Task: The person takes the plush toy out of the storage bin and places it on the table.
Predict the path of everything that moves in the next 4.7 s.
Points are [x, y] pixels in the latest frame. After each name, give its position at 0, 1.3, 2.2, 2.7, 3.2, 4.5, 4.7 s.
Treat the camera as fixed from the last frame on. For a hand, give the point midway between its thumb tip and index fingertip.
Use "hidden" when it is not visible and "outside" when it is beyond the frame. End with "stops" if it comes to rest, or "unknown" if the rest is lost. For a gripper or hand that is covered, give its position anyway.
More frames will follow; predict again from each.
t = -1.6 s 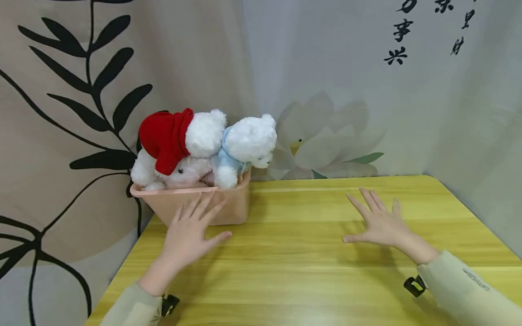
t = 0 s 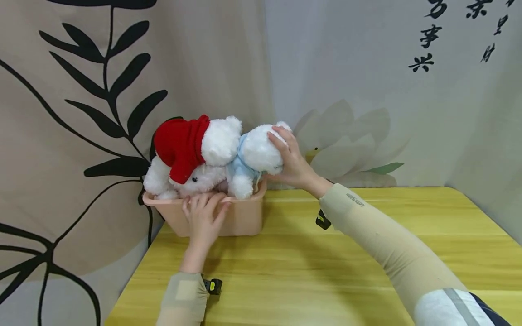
white teddy bear in blue hoodie: [253, 161] [292, 112] [314, 188] [308, 210] [307, 208] [305, 186] [304, 184]
right hand: [262, 157] [312, 91] [303, 151] [289, 184] [295, 180] [298, 166] [296, 165]

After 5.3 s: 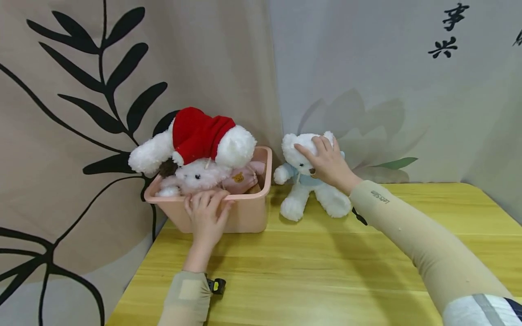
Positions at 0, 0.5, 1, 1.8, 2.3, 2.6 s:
white teddy bear in red hoodie: [199, 137] [199, 137] [199, 137] [196, 128] [246, 69] [317, 43]
right hand: [298, 162] [298, 165] [243, 148] [221, 125] [278, 53] [349, 9]

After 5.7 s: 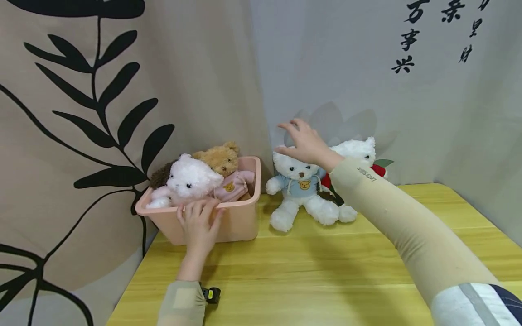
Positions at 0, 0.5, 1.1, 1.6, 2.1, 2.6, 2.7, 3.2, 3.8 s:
pale pink teddy bear: [189, 183] [189, 183] [175, 187] [176, 187] [187, 185] [204, 152] [211, 147] [212, 151] [228, 138]
right hand: [273, 137] [185, 165] [169, 185] [176, 177] [183, 159] [197, 118] [199, 116] [199, 123] [219, 105]

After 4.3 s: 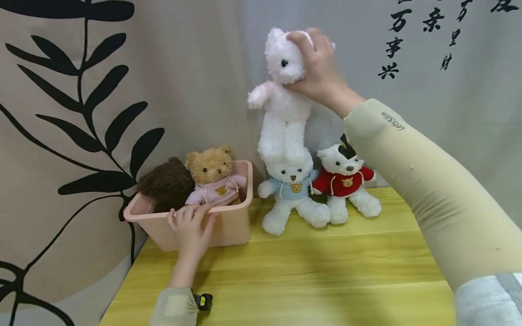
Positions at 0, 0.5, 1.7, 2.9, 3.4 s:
pale pink teddy bear: [287, 100] [372, 111] [400, 179] [395, 178] [395, 178]
right hand: [282, 63] [366, 75] [381, 157] [363, 132] [264, 128]

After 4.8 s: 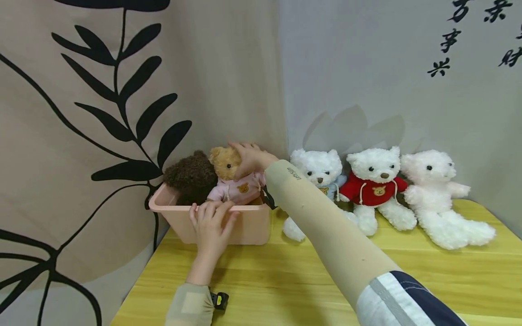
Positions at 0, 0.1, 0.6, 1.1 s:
tan teddy bear in pink hoodie: [237, 181] [237, 182] [236, 183] [239, 168]
right hand: [226, 159] [227, 160] [231, 162] [232, 139]

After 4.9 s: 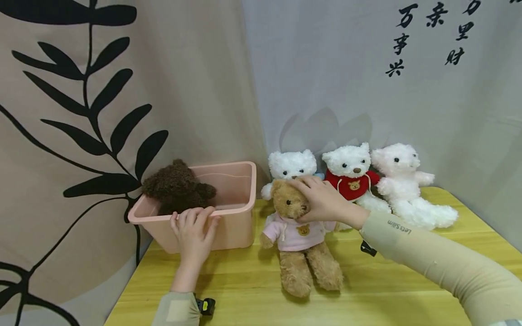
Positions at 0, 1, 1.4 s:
left hand: [213, 213] [212, 214] [197, 203]
right hand: [287, 202] [267, 155] [233, 147]

